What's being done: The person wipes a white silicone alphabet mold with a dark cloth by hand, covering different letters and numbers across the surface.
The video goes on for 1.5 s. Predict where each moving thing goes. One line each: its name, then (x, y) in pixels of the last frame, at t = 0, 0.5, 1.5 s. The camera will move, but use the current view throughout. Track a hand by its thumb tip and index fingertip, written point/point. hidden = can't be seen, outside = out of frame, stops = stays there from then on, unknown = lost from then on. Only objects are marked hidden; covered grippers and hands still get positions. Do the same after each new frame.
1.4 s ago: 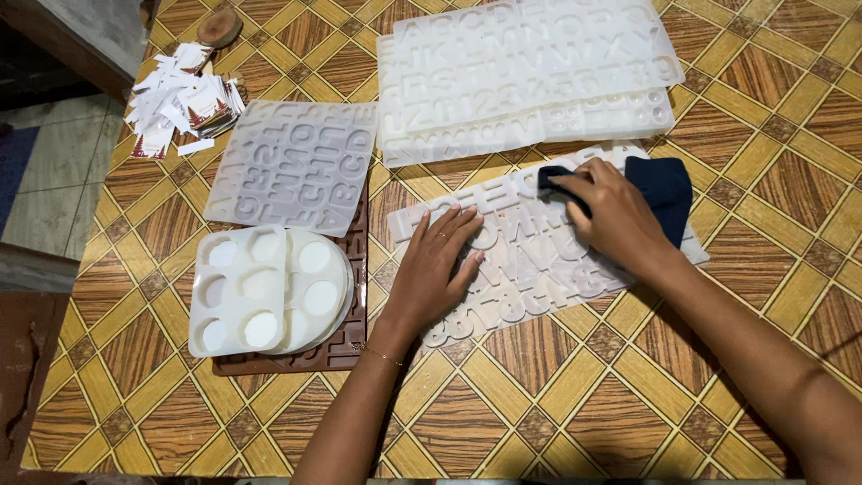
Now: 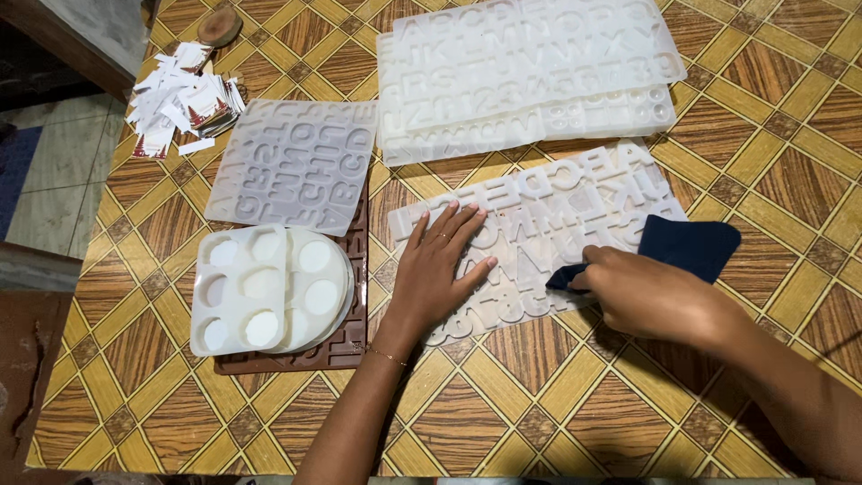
dark navy cloth: (669, 252) (660, 245) (650, 277)
right hand: (619, 304)/(583, 296) (577, 254)/(554, 239) (559, 278)/(526, 256)

